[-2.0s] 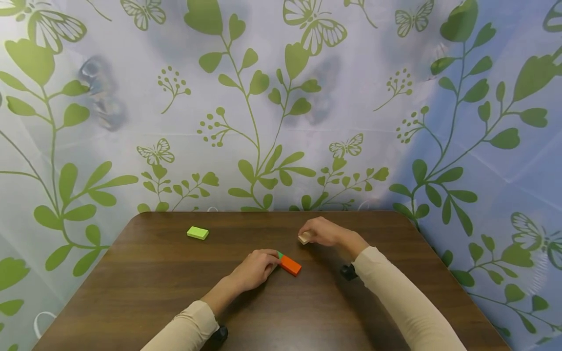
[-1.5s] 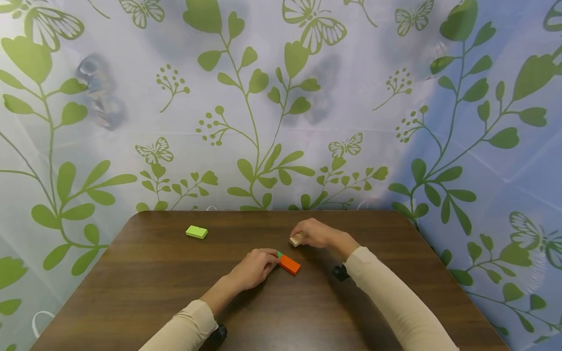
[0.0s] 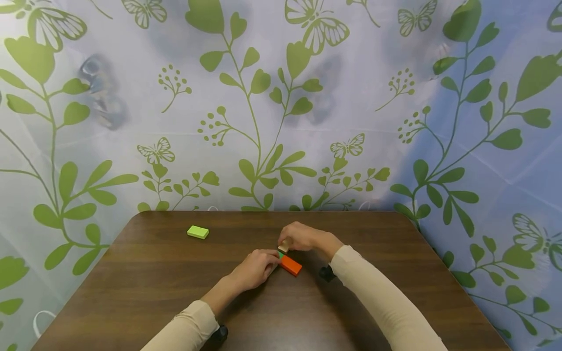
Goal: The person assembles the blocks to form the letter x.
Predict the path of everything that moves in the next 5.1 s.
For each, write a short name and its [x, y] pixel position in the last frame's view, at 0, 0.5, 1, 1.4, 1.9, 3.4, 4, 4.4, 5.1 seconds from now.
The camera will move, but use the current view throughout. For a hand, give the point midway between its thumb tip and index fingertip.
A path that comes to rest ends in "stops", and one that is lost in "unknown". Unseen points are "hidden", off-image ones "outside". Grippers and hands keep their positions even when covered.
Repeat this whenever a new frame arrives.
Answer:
left hand: [283, 266] [283, 266] [283, 266] [283, 266] [283, 267] [277, 259] [266, 253] [251, 246] [213, 240]
right hand: [288, 248] [287, 250] [287, 250] [287, 251] [286, 250] [293, 244] [290, 253] [288, 257] [285, 260]

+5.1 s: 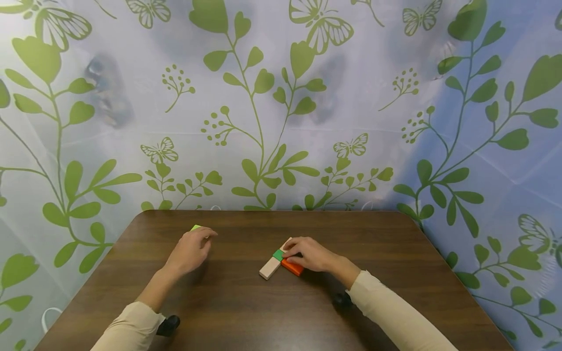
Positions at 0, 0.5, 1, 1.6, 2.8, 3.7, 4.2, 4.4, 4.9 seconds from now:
lime green block: [197, 228] [197, 228] [197, 228] [201, 231] [204, 232] [211, 231] [216, 230] stops
left hand: [216, 239] [200, 234] [196, 229] [201, 228] [205, 233] [217, 234] [220, 233] stops

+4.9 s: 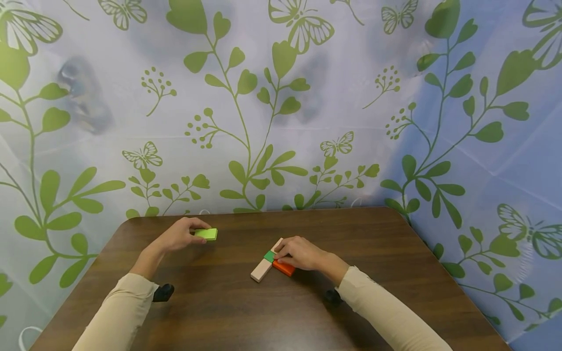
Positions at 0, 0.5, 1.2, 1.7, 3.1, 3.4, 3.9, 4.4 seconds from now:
lime green block: [206, 234] [209, 234] [217, 232] [223, 232] [242, 239] [245, 241] [249, 243] [253, 244]
left hand: [211, 236] [214, 235] [222, 234] [228, 234] [245, 241] [248, 243] [253, 245] [258, 246]

